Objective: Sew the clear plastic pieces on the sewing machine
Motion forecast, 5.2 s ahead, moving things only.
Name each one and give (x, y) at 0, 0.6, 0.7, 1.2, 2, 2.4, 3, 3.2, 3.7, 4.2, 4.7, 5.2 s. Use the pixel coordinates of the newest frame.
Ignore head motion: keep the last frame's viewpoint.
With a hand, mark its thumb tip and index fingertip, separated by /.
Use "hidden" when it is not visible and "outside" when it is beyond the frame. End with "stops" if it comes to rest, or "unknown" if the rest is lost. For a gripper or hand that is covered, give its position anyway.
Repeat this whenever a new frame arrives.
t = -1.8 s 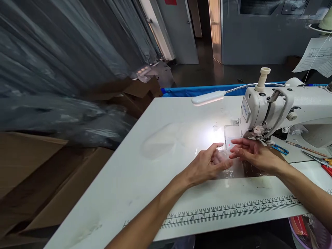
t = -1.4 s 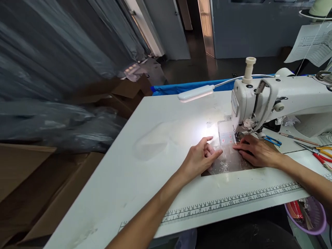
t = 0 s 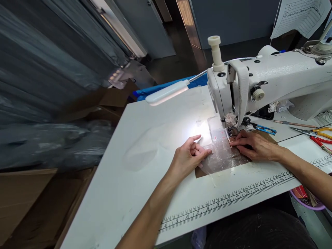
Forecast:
clear plastic piece: (218, 152) (222, 152) (225, 152) (226, 146) (225, 142) (226, 141) (225, 139) (225, 139) (223, 135) (222, 135) (223, 137) (222, 139)
left hand: (211, 150)/(203, 137) (217, 145)/(217, 142) (223, 147)/(225, 145) (226, 141)/(227, 137) (227, 146)/(228, 134) (228, 146)/(228, 133) (229, 150)/(229, 144) (229, 149)/(228, 142) (229, 141)/(228, 135) (226, 152)/(230, 147) (229, 151)/(231, 153) (228, 152)/(231, 153)
right hand: (237, 148)/(228, 147) (237, 156)/(228, 157) (237, 156)/(228, 157) (237, 149)/(228, 149) (238, 149)/(228, 150) (238, 148)/(229, 148) (237, 147)/(228, 145) (237, 146)/(228, 143) (237, 146)/(227, 143) (247, 131)/(240, 134) (241, 133)/(239, 137) (240, 139)/(230, 137)

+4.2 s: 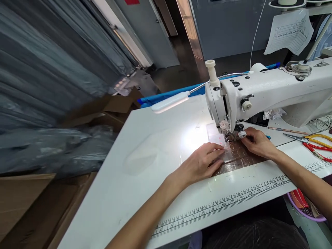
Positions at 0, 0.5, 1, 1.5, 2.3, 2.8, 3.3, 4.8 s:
clear plastic piece: (218, 140) (219, 142) (219, 144) (218, 142) (218, 140) (216, 136) (212, 132) (195, 120)
left hand: (221, 157)/(225, 152) (225, 156)/(227, 158) (224, 157)/(226, 158) (224, 165)/(226, 161) (224, 161)/(227, 150) (223, 158)/(224, 145) (223, 154)/(222, 143) (192, 117)/(193, 121)
right hand: (242, 137)/(236, 140) (237, 139)/(235, 143) (236, 144)/(227, 143) (235, 151)/(226, 150) (235, 150)/(227, 149) (233, 148)/(227, 145) (239, 132)/(242, 140) (239, 140)/(237, 142)

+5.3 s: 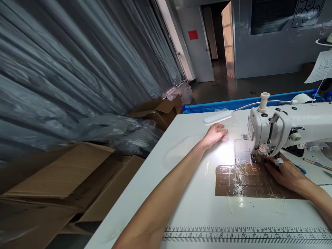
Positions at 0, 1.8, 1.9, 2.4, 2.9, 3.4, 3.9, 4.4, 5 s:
clear plastic piece: hidden (250, 224) (255, 219) (259, 189) (257, 180) (254, 179) (262, 226) (251, 171) (250, 170)
left hand: (227, 129)/(225, 128) (246, 230)/(250, 184) (252, 213)/(254, 187) (249, 180)/(246, 166) (236, 158)/(233, 163) (232, 153)/(226, 159) (248, 190)/(240, 192) unknown

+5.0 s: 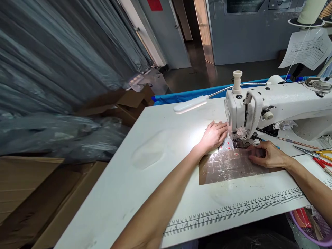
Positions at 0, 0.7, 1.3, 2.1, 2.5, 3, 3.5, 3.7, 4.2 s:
clear plastic piece: (232, 156) (228, 162) (224, 160) (227, 163) (229, 162) (231, 162) (228, 161) (230, 160) (231, 156)
left hand: (225, 131)/(228, 132) (222, 142)/(223, 152) (213, 153)/(219, 144) (234, 185)/(236, 189) (233, 179)/(235, 182) (236, 182)/(237, 184) (236, 185)/(237, 184) (233, 165)/(235, 164) (234, 153)/(233, 146)
right hand: (249, 156)/(246, 153) (230, 162)/(228, 158) (240, 161)/(232, 156) (238, 160)/(230, 153) (246, 158)/(235, 155) (245, 159)/(235, 158) (248, 167)/(237, 168) (248, 166)/(237, 168) (244, 160)/(234, 158)

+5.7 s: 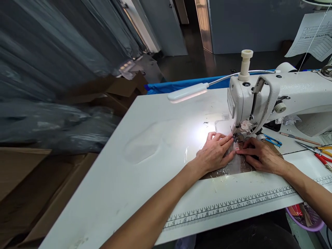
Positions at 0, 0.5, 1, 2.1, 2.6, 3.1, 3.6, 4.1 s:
clear plastic piece: (231, 148) (231, 147) (232, 146) (229, 134) (228, 138) (229, 140) (229, 141) (228, 138)
left hand: (235, 150)/(237, 142) (235, 150)/(236, 141) (235, 152)/(236, 150) (232, 145)/(233, 140) (235, 157)/(234, 159) (235, 158)/(236, 160) (235, 159)/(236, 162) (236, 167)/(236, 166)
right hand: (245, 155)/(235, 154) (246, 154)/(236, 154) (245, 155)/(235, 153) (249, 146)/(240, 142) (249, 146)/(243, 149) (244, 150)/(235, 145) (244, 151)/(235, 145) (246, 154)/(235, 152)

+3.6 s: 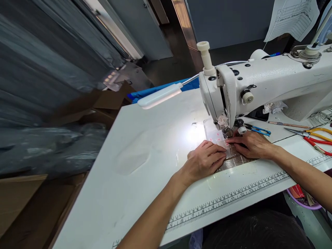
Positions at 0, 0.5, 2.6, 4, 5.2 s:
clear plastic piece: (217, 138) (216, 136) (210, 127) (203, 109) (191, 123)
left hand: (224, 155)/(226, 158) (225, 163)/(227, 162) (223, 152)/(222, 139) (202, 102)/(202, 112) (192, 116)/(187, 114)
right hand: (234, 145)/(225, 141) (236, 148)/(225, 148) unknown

